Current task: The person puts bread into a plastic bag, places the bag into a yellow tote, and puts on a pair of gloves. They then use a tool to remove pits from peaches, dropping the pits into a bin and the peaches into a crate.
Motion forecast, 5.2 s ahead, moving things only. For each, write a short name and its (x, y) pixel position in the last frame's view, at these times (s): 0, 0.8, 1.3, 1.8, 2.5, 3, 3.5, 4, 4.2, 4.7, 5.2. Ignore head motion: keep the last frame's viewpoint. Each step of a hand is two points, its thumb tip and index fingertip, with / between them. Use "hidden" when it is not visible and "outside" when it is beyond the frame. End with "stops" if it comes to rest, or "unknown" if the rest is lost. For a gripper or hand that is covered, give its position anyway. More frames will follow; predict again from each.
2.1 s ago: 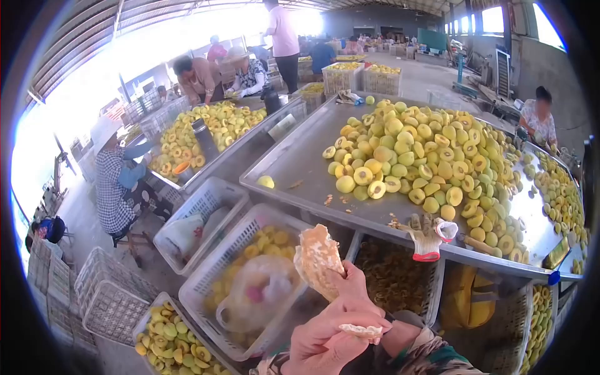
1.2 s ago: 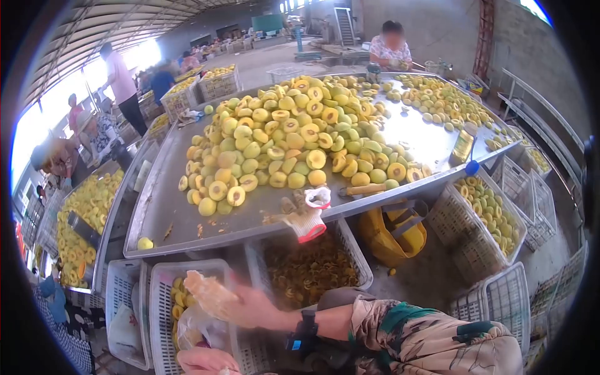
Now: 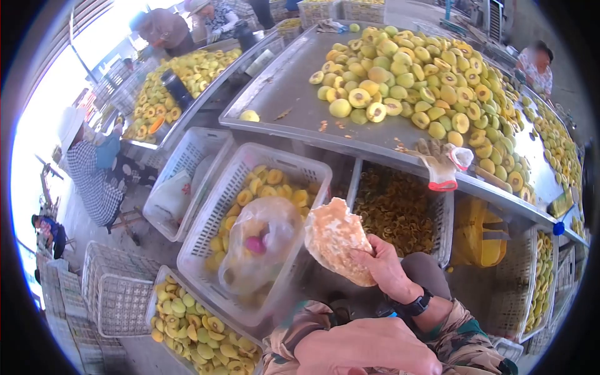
large flatbread: (337, 241) (357, 226) (354, 225) (354, 214) (355, 214) (333, 216) (345, 206) (343, 204) (344, 204) (347, 203) (354, 195)
left hand: outside outside outside (269, 332)/(319, 276) (329, 197)/(325, 187) (309, 199)/(303, 190) (320, 202)/(324, 189) (340, 205)/(344, 206) (352, 213)/(347, 190) (329, 197)/(339, 193) (331, 201)/(337, 185)
right hand: (351, 253)/(350, 247) (371, 234)/(367, 222) (368, 234)/(365, 225) (365, 236)/(363, 228) (369, 226)/(361, 219) (344, 240)/(342, 225) (354, 234)/(355, 215) (341, 243)/(356, 205) (341, 248)/(357, 204) (353, 238)/(363, 202) (357, 241)/(368, 199)

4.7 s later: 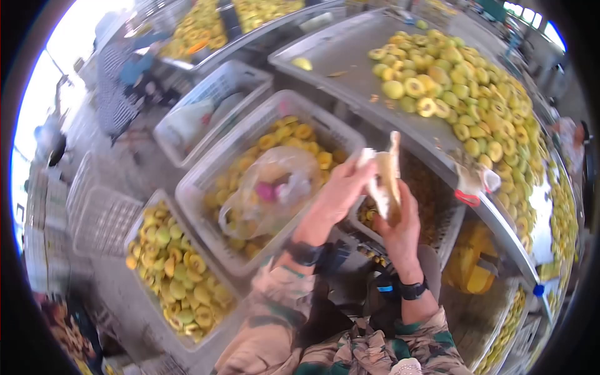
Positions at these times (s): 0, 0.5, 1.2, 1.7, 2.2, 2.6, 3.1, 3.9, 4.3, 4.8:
large flatbread: (384, 178) (394, 174) (407, 187) (374, 189) (368, 182) (362, 180) (380, 188) (381, 194) (391, 184) (381, 186)
left hand: (372, 165)/(380, 166) (373, 170)/(381, 158) (388, 192)/(389, 173) (369, 175)/(367, 165) (356, 176)/(352, 160) (365, 190)/(358, 167) (353, 184)/(349, 171) (365, 196)/(357, 192) (366, 187)/(359, 183) (360, 181)/(352, 183)
right hand: (377, 215)/(400, 183) (384, 219)/(403, 182) (396, 214)/(395, 200) (376, 217)/(375, 205) (374, 218)/(376, 204) (361, 216)/(368, 203) (381, 217)/(383, 199) (383, 217)/(391, 209) (389, 208)/(393, 198) (382, 212)/(386, 193)

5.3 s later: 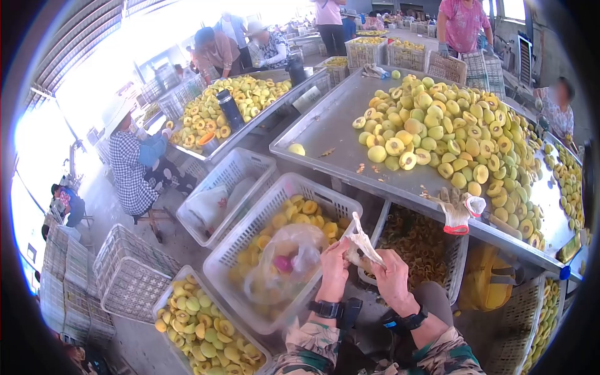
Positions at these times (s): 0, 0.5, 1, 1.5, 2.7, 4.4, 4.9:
large flatbread: (363, 246) (366, 242) (370, 245) (372, 249) (364, 242) (413, 258) (413, 261)
left hand: (344, 239)/(348, 241) (345, 243)/(354, 239) (356, 236)/(357, 237) (366, 241)/(361, 248) (325, 234)/(332, 235) unknown
right hand: (375, 263)/(375, 254) (374, 262)/(375, 252) (369, 255)/(376, 242) (370, 255)/(374, 252) (360, 271)/(363, 255) (403, 289)/(407, 269) (399, 295)/(404, 273)

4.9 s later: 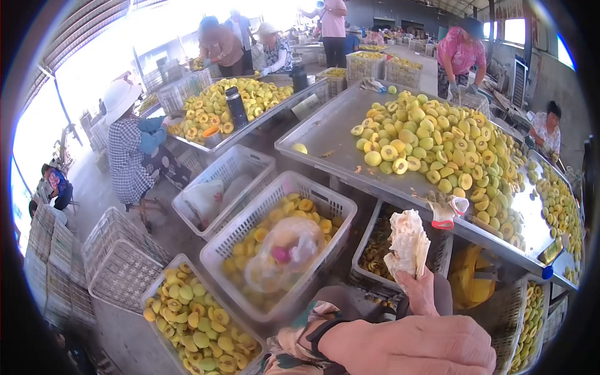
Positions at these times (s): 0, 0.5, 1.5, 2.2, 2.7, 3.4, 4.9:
large flatbread: (408, 244) (403, 252) (426, 262) (429, 259) (436, 257) (444, 251) (423, 265)
right hand: (397, 273)/(401, 255) (396, 280)/(398, 266) (438, 279)/(435, 269) (440, 274)/(437, 266) (446, 271)/(442, 264) (451, 270)/(449, 264) (430, 285)/(425, 275)

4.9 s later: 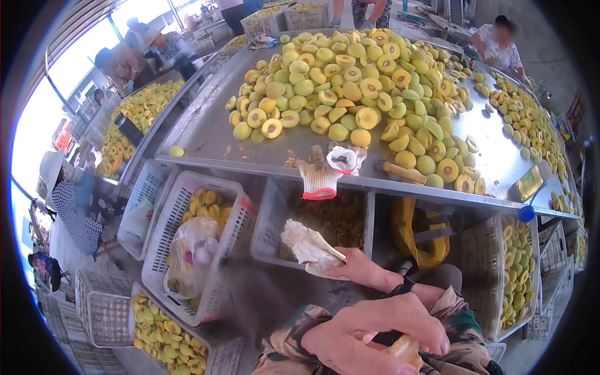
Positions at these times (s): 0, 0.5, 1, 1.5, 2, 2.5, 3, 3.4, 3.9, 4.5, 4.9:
large flatbread: (312, 248) (313, 250) (313, 249) (314, 249) (306, 244) (320, 237) (284, 212) (154, 238) (198, 252) (183, 248) (179, 238)
clear plastic bag: (193, 255) (193, 255) (193, 255) (193, 255) (193, 255) (193, 255) (193, 255) (190, 267) (188, 256) (189, 248) (187, 242)
small torn piece of flatbread: (403, 352) hidden hidden hidden (410, 243) outside hidden hidden hidden hidden hidden
left hand: outside/(382, 367) outside outside outside/(488, 360) (408, 245)/(405, 233) outside (184, 313)/(166, 299) (173, 280)/(175, 285) (146, 275)/(147, 271) (153, 263)/(147, 250) (156, 258)/(141, 244)
right hand: (325, 274)/(322, 258) (327, 273)/(324, 260) (331, 272)/(329, 259) (333, 272)/(331, 260) (328, 273)/(327, 260) (329, 263)/(327, 247) (289, 242)/(286, 224) (164, 256)/(162, 248) (207, 250)/(206, 242) (202, 230)/(205, 209) (200, 199)/(203, 197)

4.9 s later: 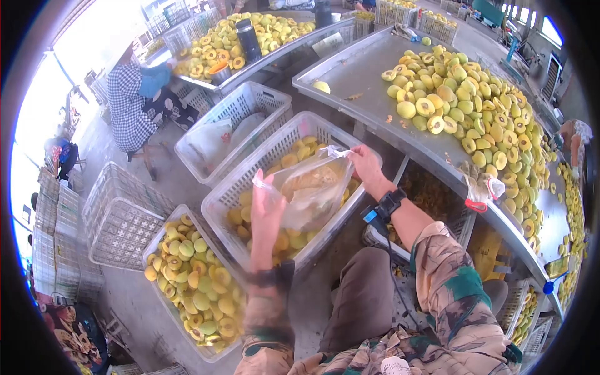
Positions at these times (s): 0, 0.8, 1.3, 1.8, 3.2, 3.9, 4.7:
large flatbread: (311, 184) (425, 324) (450, 328) (449, 324) (436, 322) (424, 307) (434, 319)
clear plastic bag: (306, 190) (401, 309) (426, 315) (423, 309) (418, 303) (413, 291) (413, 300)
left hand: (279, 198)/(260, 172) (405, 297)/(408, 245) (464, 283)/(455, 295) (462, 279)/(455, 284) (444, 296)/(452, 284) (421, 331)/(423, 321) (443, 298)/(442, 291)
right hand: (348, 152)/(347, 152) (468, 302)/(460, 290) (464, 290)/(467, 282) (474, 274)/(481, 268) (464, 280)/(466, 280) (460, 266)/(465, 266) (455, 296)/(455, 280)

